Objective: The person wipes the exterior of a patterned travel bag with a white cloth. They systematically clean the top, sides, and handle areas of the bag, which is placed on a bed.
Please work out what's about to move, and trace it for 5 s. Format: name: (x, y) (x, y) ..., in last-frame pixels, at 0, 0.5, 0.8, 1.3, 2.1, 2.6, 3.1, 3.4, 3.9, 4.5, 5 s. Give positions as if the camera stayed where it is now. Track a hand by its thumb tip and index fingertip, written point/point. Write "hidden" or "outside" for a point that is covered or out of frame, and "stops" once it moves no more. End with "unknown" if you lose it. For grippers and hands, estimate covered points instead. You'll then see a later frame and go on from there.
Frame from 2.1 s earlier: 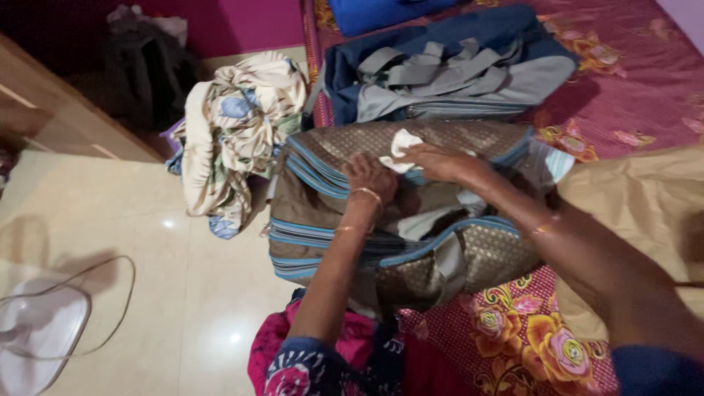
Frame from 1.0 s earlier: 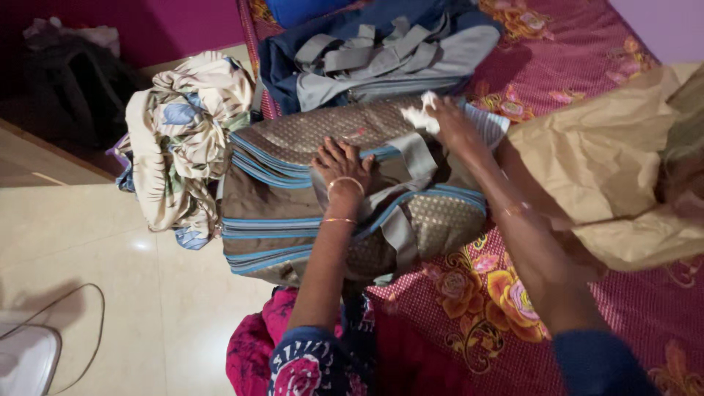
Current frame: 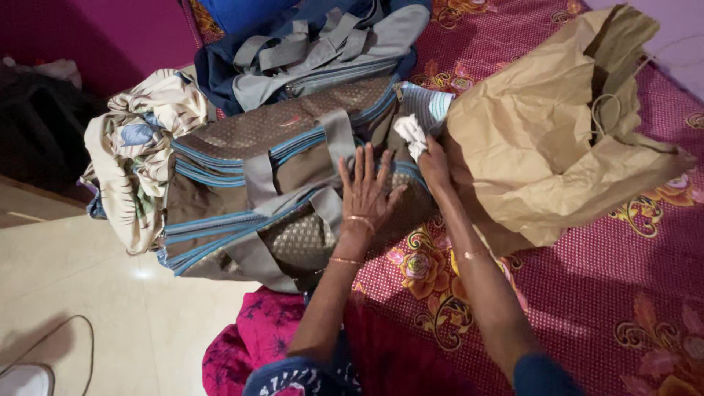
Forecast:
white cloth: (410, 134) (419, 150) (422, 173) (366, 201) (321, 211) (316, 218) (312, 224) (334, 193) (421, 215) (381, 179) (356, 189)
brown patterned travel bag with blue zippers: (299, 181) (292, 181) (288, 177) (279, 186) (313, 191) (299, 173) (309, 170) (281, 175) (295, 168) (308, 180) (314, 177)
left hand: (406, 185)/(388, 146) (396, 176)/(377, 144) (390, 168)/(380, 144) (335, 212)/(338, 179) (232, 145)/(255, 113) (243, 207)/(250, 181) (247, 173)/(250, 153) (301, 200)/(290, 174) (328, 191)/(310, 162) (328, 203)/(315, 168) (257, 201)/(241, 168)
right hand: (420, 146)/(417, 130) (432, 172)/(420, 154) (432, 192)/(427, 164) (369, 220)/(362, 198) (330, 228)/(309, 215) (245, 233)/(231, 228) (327, 237)/(304, 238) (336, 219)/(319, 208) (414, 218)/(437, 205) (368, 209)/(358, 180) (355, 212)/(337, 189)

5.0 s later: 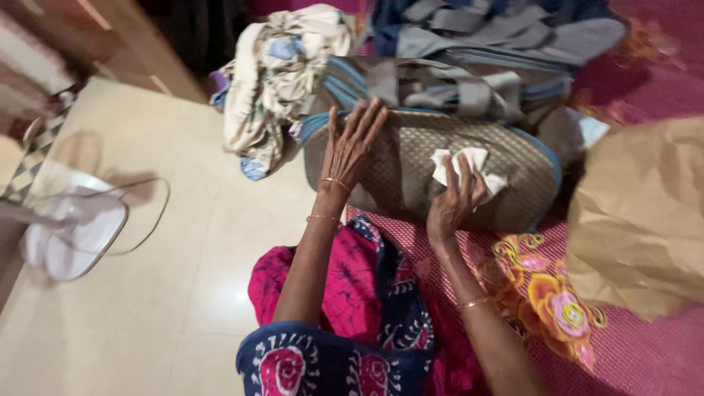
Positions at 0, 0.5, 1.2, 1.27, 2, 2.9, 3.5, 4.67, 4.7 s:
white cloth: (466, 169) (307, 148) (393, 170) (400, 165) (456, 192) (539, 152) (397, 146) (389, 74) (387, 73)
brown patterned travel bag with blue zippers: (438, 141) (436, 129) (415, 137) (416, 137) (418, 130) (427, 144) (427, 141) (428, 150) (426, 149)
left hand: (373, 142)/(381, 104) (364, 110)/(356, 91) (353, 136)/(358, 105) (359, 149)/(367, 118) (384, 163)/(383, 132) (422, 129)/(387, 128) (436, 196)/(421, 187) (416, 128)/(415, 115) (413, 123)/(411, 107)
right hand: (452, 191)/(449, 162) (327, 182)/(318, 171) (399, 189)/(380, 175) (405, 177)/(388, 164) (461, 204)/(458, 191) (546, 149)/(560, 141) (426, 158)/(392, 155) (399, 102)/(381, 80) (398, 103)/(382, 81)

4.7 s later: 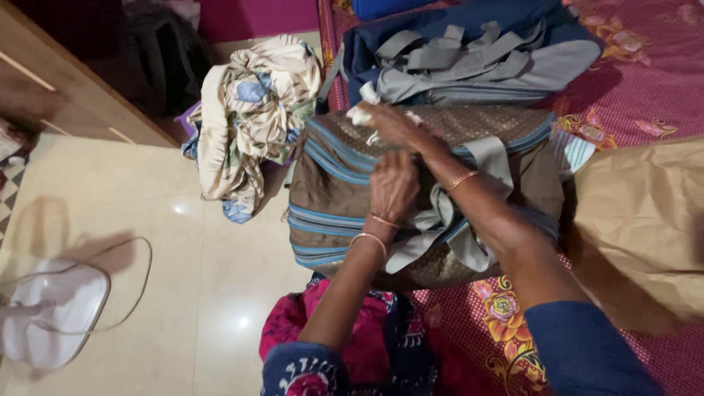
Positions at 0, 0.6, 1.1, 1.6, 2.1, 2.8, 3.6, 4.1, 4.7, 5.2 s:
white cloth: (370, 111) (454, 108) (463, 118) (346, 121) (402, 158) (459, 134) (373, 123) (344, 136) (365, 113) (392, 165)
brown patterned travel bag with blue zippers: (425, 195) (407, 198) (399, 200) (431, 202) (410, 205) (403, 199) (426, 203) (422, 198) (429, 206) (412, 203)
left hand: (407, 169)/(402, 152) (417, 173)/(384, 139) (414, 156)/(387, 135) (385, 149)/(354, 131) (394, 163)/(387, 136) (422, 171)/(417, 154) (382, 145)/(366, 123) (356, 151)/(353, 122) (362, 129)/(363, 125) (378, 177)/(380, 167)
right hand: (386, 141)/(365, 120) (454, 125)/(453, 111) (471, 126)/(470, 112) (355, 133)/(344, 120) (409, 162)/(392, 154) (479, 152)/(462, 127) (388, 141)/(376, 123) (371, 158)/(364, 142) (371, 116)/(361, 108) (413, 164)/(396, 156)

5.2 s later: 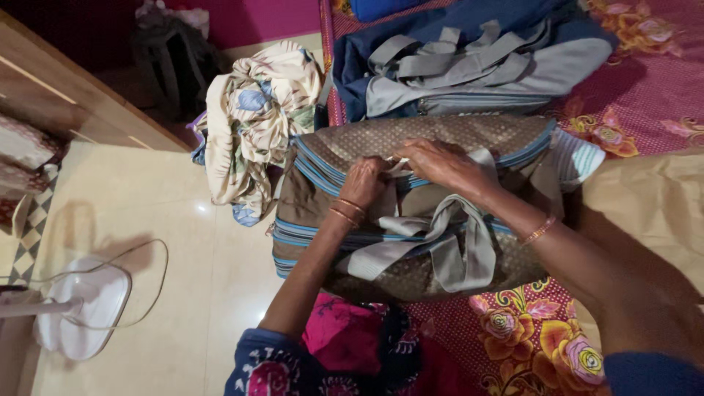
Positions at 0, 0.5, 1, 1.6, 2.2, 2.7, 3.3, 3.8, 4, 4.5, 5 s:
white cloth: (396, 166) (424, 124) (434, 156) (473, 119) (465, 139) (463, 118) (459, 110) (469, 100) (367, 134) (354, 123) (348, 154)
brown patterned travel bag with blue zippers: (418, 205) (408, 211) (407, 206) (396, 204) (418, 209) (441, 209) (441, 209) (441, 209) (441, 209) (458, 203) (439, 192)
left hand: (382, 177)/(385, 167) (414, 129)/(413, 130) (409, 169)/(415, 161) (467, 133)/(477, 126) (440, 189)/(449, 166) (321, 363)/(318, 337) (311, 386)/(297, 356) (308, 285)/(279, 250) (350, 162)/(321, 123) (346, 135)/(348, 117) (345, 180)/(352, 169)
right hand: (416, 167)/(399, 157) (433, 122)/(420, 116) (452, 164)/(436, 149) (501, 125)/(489, 111) (491, 145)/(483, 132) (481, 127)/(484, 105) (481, 125)/(484, 104) (494, 100)/(495, 87) (387, 137)/(384, 130) (361, 124)/(351, 115) (370, 170)/(352, 163)

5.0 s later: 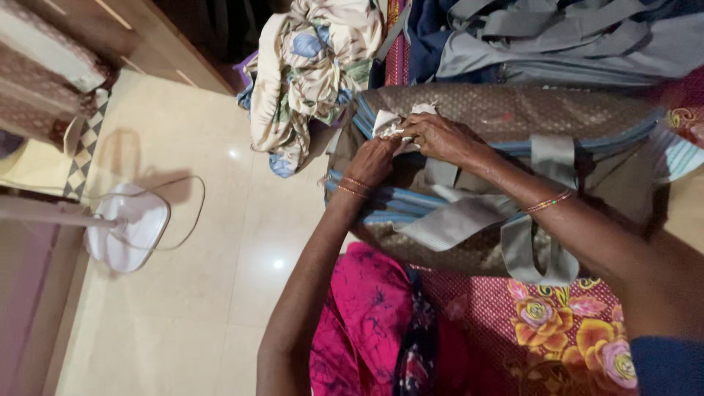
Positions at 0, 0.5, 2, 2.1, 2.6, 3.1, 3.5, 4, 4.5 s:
white cloth: (396, 125) (375, 146) (492, 187) (492, 193) (486, 109) (462, 103) (477, 94) (644, 96) (531, 278)
brown patterned travel bag with blue zippers: (489, 178) (500, 180) (479, 174) (485, 170) (467, 178) (460, 183) (466, 183) (488, 195) (495, 198)
left hand: (388, 154)/(397, 142) (373, 164)/(372, 159) (488, 217)/(485, 208) (490, 219)/(485, 219) (478, 148)/(486, 124) (457, 153)/(444, 94) (463, 144)/(439, 101) (411, 176)/(402, 174) (440, 266)/(412, 263)
right hand: (418, 146)/(400, 136) (391, 167)/(390, 163) (528, 202)/(494, 192) (524, 209)/(493, 199) (521, 117)/(503, 101) (481, 112)/(466, 94) (499, 88)/(492, 75) (679, 93)/(689, 61) (531, 266)/(565, 253)

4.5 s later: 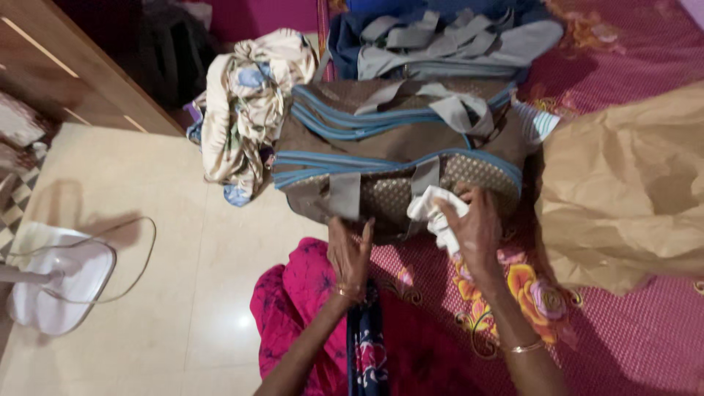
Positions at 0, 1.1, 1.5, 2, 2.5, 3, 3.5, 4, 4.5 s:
white cloth: (438, 216) (358, 116) (384, 152) (405, 153) (290, 142) (374, 156) (407, 137) (361, 138) (320, 150)
brown patterned travel bag with blue zippers: (400, 156) (398, 156) (400, 158) (414, 162) (407, 156) (390, 156) (394, 159) (391, 160) (424, 162)
left hand: (369, 223)/(347, 227) (335, 104)/(333, 113) (359, 135)/(353, 144) (371, 150)/(356, 152) (392, 191)/(381, 179) (378, 181)/(370, 170) (401, 148)/(405, 137) (345, 150)/(345, 144) (309, 146)/(306, 142)
right hand: (434, 205)/(458, 192) (380, 130)/(376, 125) (415, 171)/(396, 172) (411, 147)/(394, 148) (316, 153)/(298, 144) (401, 170)/(384, 161) (425, 138)/(410, 125) (374, 152)/(366, 144) (332, 155)/(331, 150)

